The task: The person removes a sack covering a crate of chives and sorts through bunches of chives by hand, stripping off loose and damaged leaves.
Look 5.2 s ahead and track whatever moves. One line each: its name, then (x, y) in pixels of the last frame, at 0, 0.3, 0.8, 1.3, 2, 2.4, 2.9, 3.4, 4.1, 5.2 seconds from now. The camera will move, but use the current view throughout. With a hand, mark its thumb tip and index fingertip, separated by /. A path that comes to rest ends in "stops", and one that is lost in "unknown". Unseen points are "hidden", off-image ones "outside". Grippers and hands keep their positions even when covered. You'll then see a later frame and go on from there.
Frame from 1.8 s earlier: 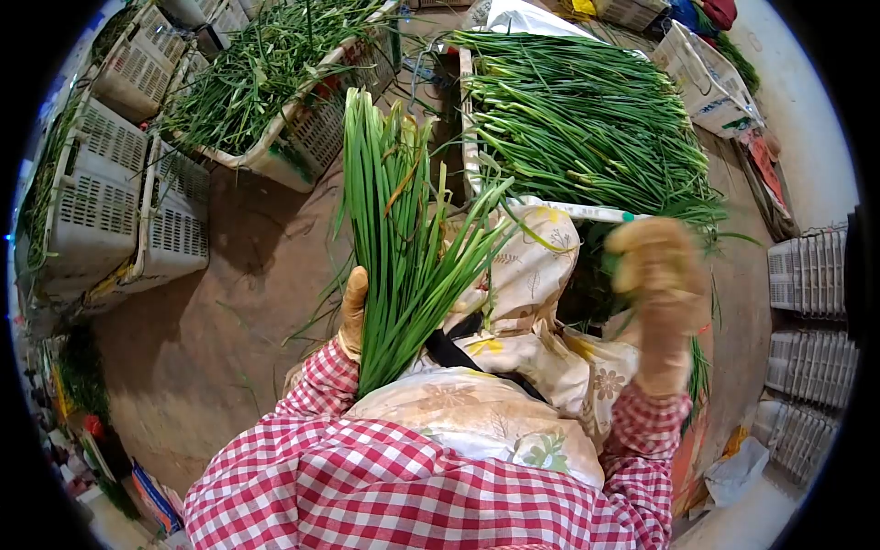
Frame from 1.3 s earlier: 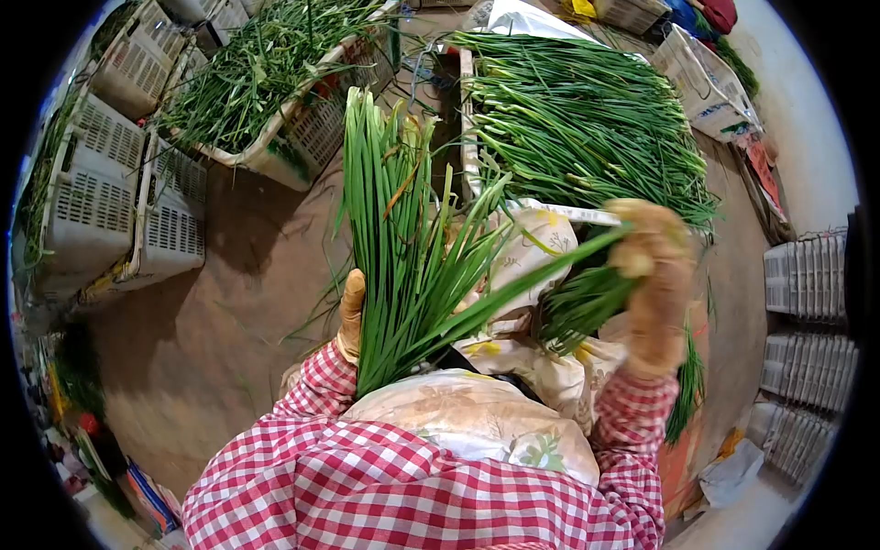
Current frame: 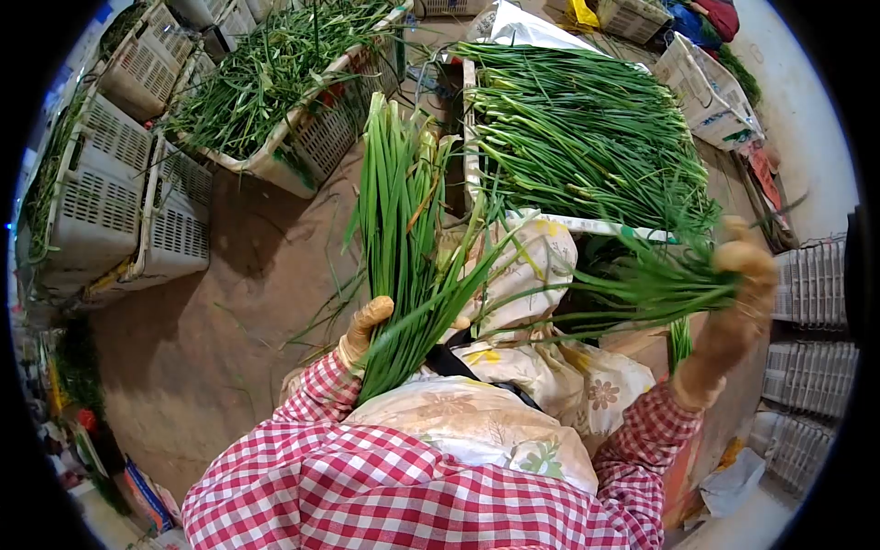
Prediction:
large bunch of chives: (406, 254) (419, 259) (403, 279) (410, 291) (409, 275) (417, 275) (412, 277) (403, 297) (403, 297) (443, 275)
small bunch of thin chives: (663, 285) (546, 343) (601, 313) (562, 336) (527, 355) (569, 342) (680, 297) (586, 353) (552, 369) (618, 337)
left hand: (385, 300)/(449, 289) (391, 297)/(450, 274) (377, 286)/(434, 250) (366, 306)/(428, 289) (375, 321)/(451, 307) (381, 325)/(449, 325) (380, 313)/(444, 333) (377, 289)/(429, 314) (377, 284)/(424, 312) (431, 304)/(464, 320)
right hand: (747, 261)/(733, 240) (497, 309)/(511, 241) (631, 266)/(623, 273) (541, 245)/(541, 242) (483, 314)/(485, 302) (596, 257)/(584, 256) (740, 258)/(733, 241) (586, 284)/(588, 289) (526, 307)/(531, 310) (681, 291)/(671, 286)

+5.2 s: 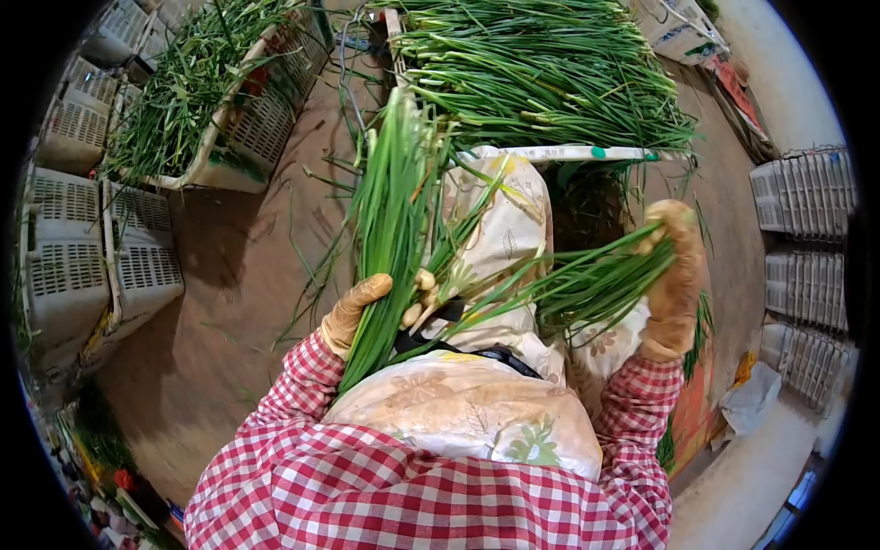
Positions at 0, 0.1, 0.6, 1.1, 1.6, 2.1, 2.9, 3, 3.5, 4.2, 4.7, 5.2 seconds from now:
large bunch of chives: (390, 241) (371, 242) (343, 246) (351, 246) (331, 254) (326, 244) (379, 236) (370, 228) (309, 224) (438, 236) (484, 218) (491, 218)
small bunch of thin chives: (608, 275) (619, 262) (535, 275) (504, 306) (575, 297) (633, 242) (604, 316) (632, 296) (716, 259) (722, 275) (797, 320) (694, 294)
left hand: (382, 277)/(427, 285) (363, 288)/(410, 284) (351, 337)/(397, 316) (348, 306)/(402, 295) (325, 294)/(373, 284) (336, 333)/(383, 312) (381, 358)/(420, 290) (364, 359)/(416, 313) (326, 313)/(368, 301) (433, 341)/(452, 313) (490, 325)/(488, 283) (483, 300)/(506, 262)
right hand: (674, 213)/(661, 208) (696, 202)/(682, 195) (480, 197)/(475, 195) (460, 278)/(460, 276) (582, 242)/(575, 242) (607, 143)/(610, 135) (567, 185)/(545, 188) (679, 159)/(644, 161) (838, 308)/(821, 314) (829, 313)/(825, 300) (844, 289)/(846, 286) (677, 242)/(680, 239)

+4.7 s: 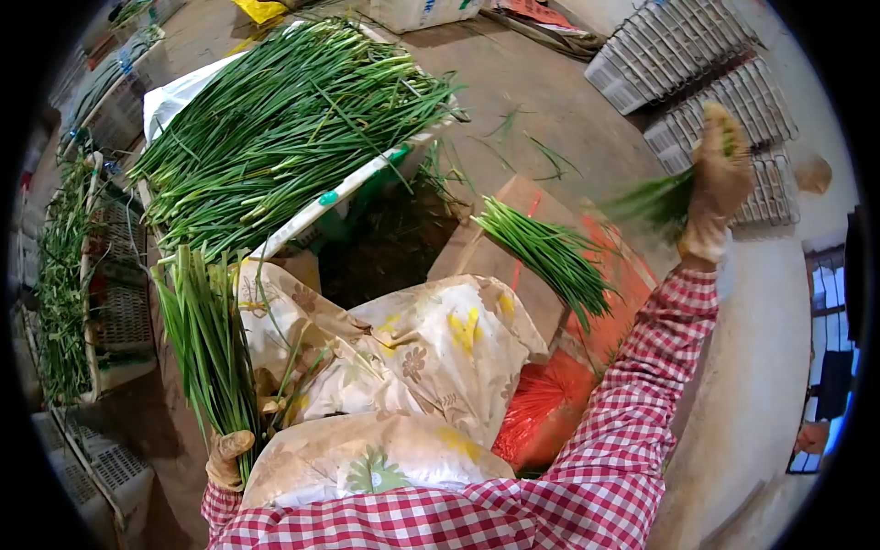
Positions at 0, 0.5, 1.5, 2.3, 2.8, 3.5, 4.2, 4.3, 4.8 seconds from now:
large bunch of chives: (213, 355) (201, 363) (217, 387) (207, 411) (206, 409) (219, 399) (238, 403) (237, 400) (256, 404)
small bunch of thin chives: (663, 199) (534, 244) (414, 324) stops
left hand: (250, 433)/(258, 392) (215, 426)/(239, 380) (233, 446)/(217, 381) (202, 450)/(228, 414) (191, 442)/(227, 415) (219, 444)/(228, 413) (248, 461)/(247, 438) (250, 465)/(246, 429) (250, 456)/(240, 407)
right hand: (711, 112)/(713, 107) (487, 205)/(493, 198) (205, 333)/(198, 302) (421, 119)/(436, 103) (224, 342)/(242, 328) (210, 374)/(198, 343) (276, 300)/(268, 303) (328, 228)/(331, 232) (240, 363)/(229, 349)

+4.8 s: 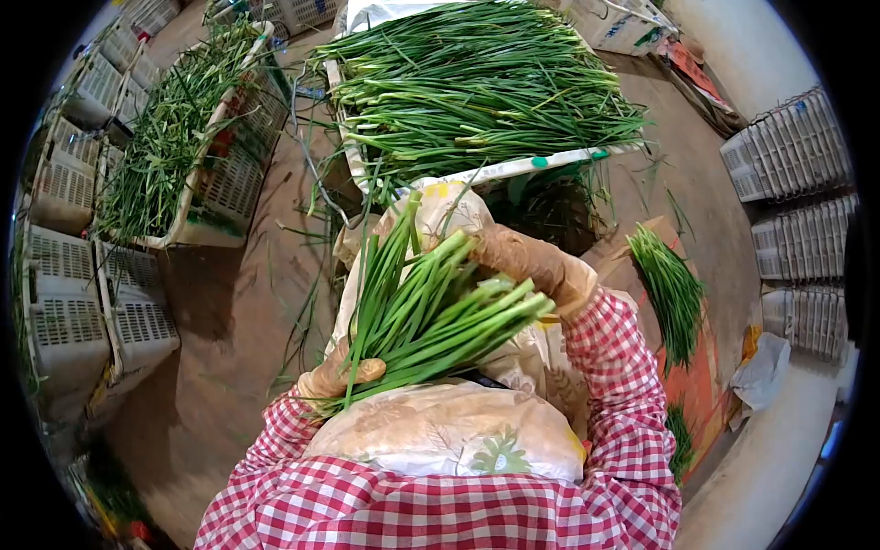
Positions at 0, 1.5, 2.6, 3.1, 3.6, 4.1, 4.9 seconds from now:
large bunch of chives: (424, 316) (427, 313) (428, 317) (434, 318) (420, 314) (469, 292) (433, 303)
left hand: (386, 370)/(397, 314) (377, 334)/(385, 310) (368, 330)/(385, 313) (372, 332)/(387, 317) (360, 335)/(375, 326) (433, 348)/(428, 298) (395, 347)/(419, 308)
right hand: (468, 263)/(434, 247) (531, 248)/(541, 248) (482, 229)/(476, 228) (454, 253)/(464, 219) (599, 180)/(589, 165) (451, 335)/(432, 280) (585, 207)/(556, 191)

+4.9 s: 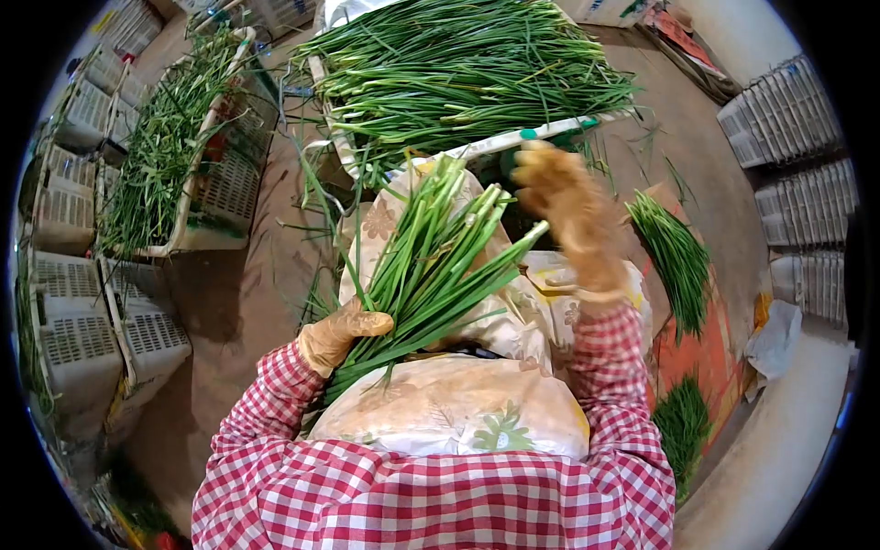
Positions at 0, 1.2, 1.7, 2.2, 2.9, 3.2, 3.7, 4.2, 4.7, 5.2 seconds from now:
large bunch of chives: (426, 278) (401, 287) (393, 294) (401, 295) (396, 292) (412, 286) (410, 301) (412, 296) (385, 317) (388, 302)
left hand: (389, 323)/(414, 285) (384, 361)/(376, 291) (320, 324)/(396, 305) (366, 359)/(396, 305) (357, 329)/(386, 311) (383, 343)/(400, 318) (365, 320)/(387, 296) (369, 334)/(385, 309) (360, 316)/(388, 297) (299, 297)/(387, 297)
right hand: (569, 166)/(539, 154) (497, 224)/(505, 175) (458, 226)/(466, 222) (581, 188)/(585, 183) (588, 189)/(594, 180) (496, 217)/(485, 187) (462, 224)/(462, 221) (604, 178)/(610, 169) (411, 266)/(407, 259) (500, 332)/(464, 310)

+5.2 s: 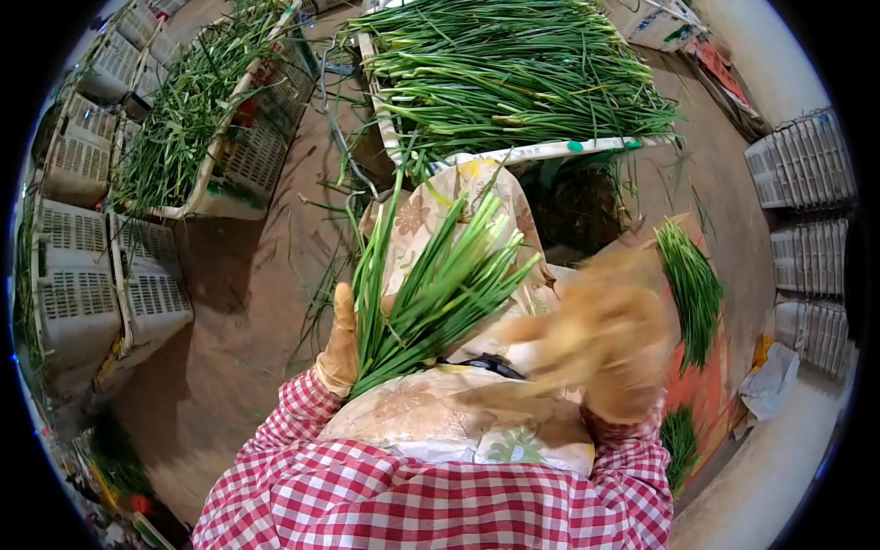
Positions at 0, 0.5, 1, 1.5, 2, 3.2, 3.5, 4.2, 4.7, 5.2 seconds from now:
large bunch of chives: (429, 300) (430, 286) (431, 289) (450, 299) (457, 304) (441, 294) (440, 299) (429, 279) (429, 274) (432, 284)
left hand: (336, 284)/(426, 294) (401, 324)/(411, 303) (388, 331)/(398, 315) (390, 337)/(397, 321) (399, 340)/(393, 349) (378, 321)/(395, 311) (392, 319)/(402, 306) (412, 326)/(421, 309) (374, 339)/(405, 310) (397, 323)/(417, 309)
right hand: (579, 353)/(541, 327) (670, 162)/(666, 148) (552, 231)/(550, 219) (527, 222)/(496, 193) (534, 234)/(535, 221) (513, 231)/(519, 196) (485, 271)/(486, 238) (583, 225)/(598, 201) (375, 380)/(375, 380) (693, 162)/(681, 142)

